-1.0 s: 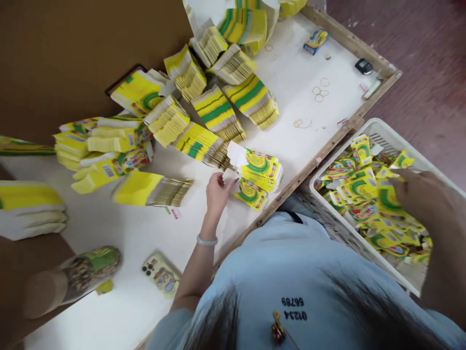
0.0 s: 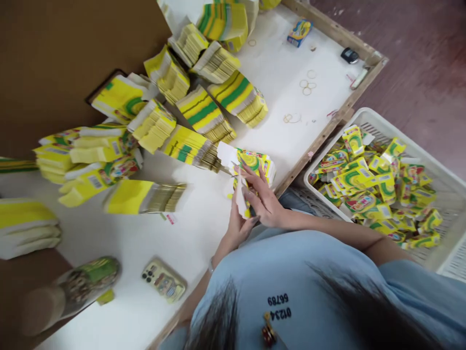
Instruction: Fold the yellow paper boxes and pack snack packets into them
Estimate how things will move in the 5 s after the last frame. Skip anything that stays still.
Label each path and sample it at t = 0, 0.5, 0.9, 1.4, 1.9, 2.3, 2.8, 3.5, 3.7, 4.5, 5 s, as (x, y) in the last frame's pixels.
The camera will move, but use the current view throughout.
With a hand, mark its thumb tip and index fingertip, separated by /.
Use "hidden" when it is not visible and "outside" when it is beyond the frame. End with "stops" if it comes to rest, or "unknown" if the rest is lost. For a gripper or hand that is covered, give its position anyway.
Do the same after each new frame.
yellow paper box: (244, 194) (246, 205) (247, 215) (247, 220) (248, 221) hidden hidden hidden hidden hidden hidden
yellow paper box: hidden hidden hidden (239, 191) (239, 191) (241, 193) (228, 199) (245, 200) (248, 207) (257, 217) (273, 208)
left hand: (254, 218)/(245, 187) (243, 210)/(248, 200) (244, 216)/(244, 208) (242, 211)/(245, 196) (237, 211)/(241, 195) (222, 178)/(219, 187) (203, 203)/(213, 192) (239, 204)/(242, 193) (240, 210)/(224, 191) (244, 208)/(249, 194) (232, 197)/(225, 182)
right hand: (245, 194)/(233, 179) (250, 197)/(251, 182) (253, 204)/(246, 204) (252, 219)/(243, 204) (255, 209)/(244, 206) (366, 158)/(372, 141) (223, 204)/(218, 187) (243, 184)/(244, 188) (252, 196)/(250, 192) (257, 215)/(247, 202) (278, 186)/(270, 185)

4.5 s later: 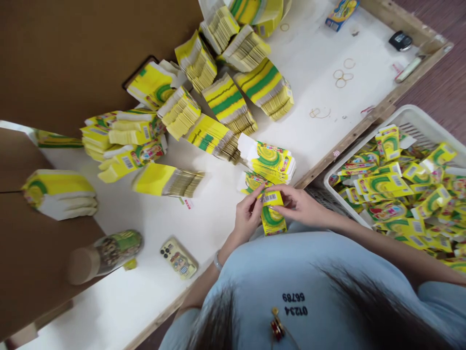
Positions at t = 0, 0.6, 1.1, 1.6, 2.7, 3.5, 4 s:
yellow paper box: (273, 211) (290, 203) hidden hidden hidden hidden hidden
yellow paper box: (255, 182) (255, 182) (259, 185) (257, 190) (270, 206) (271, 210) (273, 213)
left hand: (261, 201)/(266, 187) (249, 188)/(243, 172) (231, 173)/(232, 171) (233, 204)/(223, 172) (259, 202)/(250, 181) (264, 201)/(265, 188) (258, 205)/(265, 190)
right hand: (274, 208)/(263, 194) (299, 181)/(290, 180) (356, 150)/(362, 134) (250, 189)/(240, 178) (275, 192)/(267, 188) (272, 210)/(262, 193) (272, 204)/(260, 200)

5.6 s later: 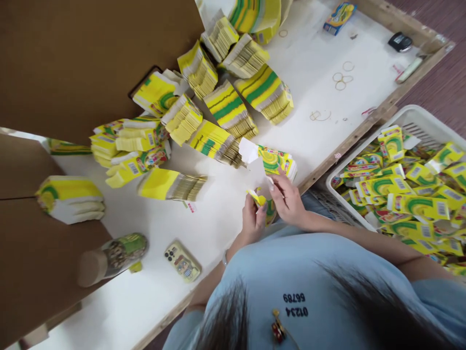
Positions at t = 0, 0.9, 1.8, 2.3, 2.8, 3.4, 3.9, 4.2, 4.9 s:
yellow paper box: (264, 197) (276, 216) (273, 213) (272, 217) hidden hidden hidden hidden hidden
yellow paper box: hidden hidden hidden (263, 184) (262, 190) (254, 196) (267, 193) (268, 201) (273, 211)
left hand: (262, 204)/(263, 190) (270, 213)/(263, 195) (264, 205)/(267, 192) (260, 208)/(261, 191) (244, 174)/(237, 174) (234, 199)/(240, 211) (269, 214)/(267, 187) (257, 201)/(262, 194) (258, 206)/(250, 185)
right hand: (268, 186)/(261, 179) (278, 205)/(270, 196) (276, 215)/(264, 196) (277, 213)/(261, 201) (419, 169)/(425, 164) (250, 200)/(245, 182) (269, 188)/(258, 179) (266, 188)/(267, 179) (277, 196)/(271, 192)

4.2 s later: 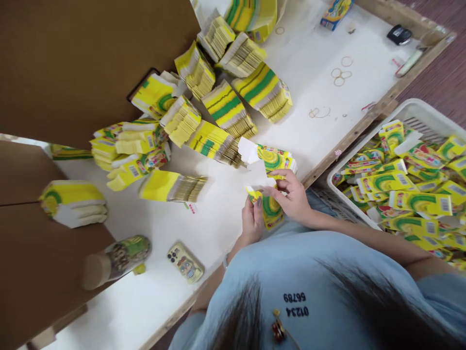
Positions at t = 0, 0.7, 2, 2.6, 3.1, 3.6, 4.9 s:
yellow paper box: (268, 200) (273, 210) hidden hidden hidden hidden hidden
yellow paper box: hidden hidden (262, 191) (265, 196) (268, 195) (275, 210) (386, 179)
left hand: (257, 201)/(262, 194) (259, 206)/(250, 184) (244, 173)/(240, 183) (253, 210)/(246, 187) (261, 202)/(264, 188) (269, 211)/(266, 197) (264, 185)/(257, 170)
right hand: (265, 188)/(266, 178) (277, 195)/(271, 192) (413, 161)/(415, 146) (260, 194)/(250, 181) (268, 183)/(269, 186) (275, 198)/(274, 202) (398, 160)/(386, 159)

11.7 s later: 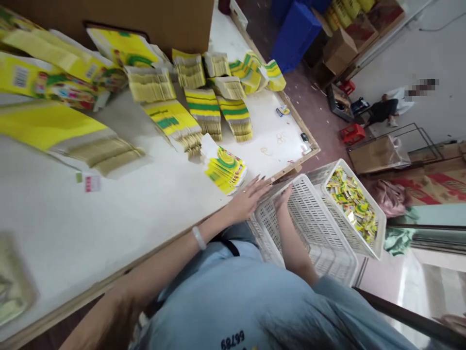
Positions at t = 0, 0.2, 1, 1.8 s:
yellow paper box: (224, 163) (224, 163) (247, 181) (239, 186)
left hand: (256, 200)/(272, 188) (213, 195)/(217, 182) (244, 190)/(244, 193) (239, 196)/(244, 189)

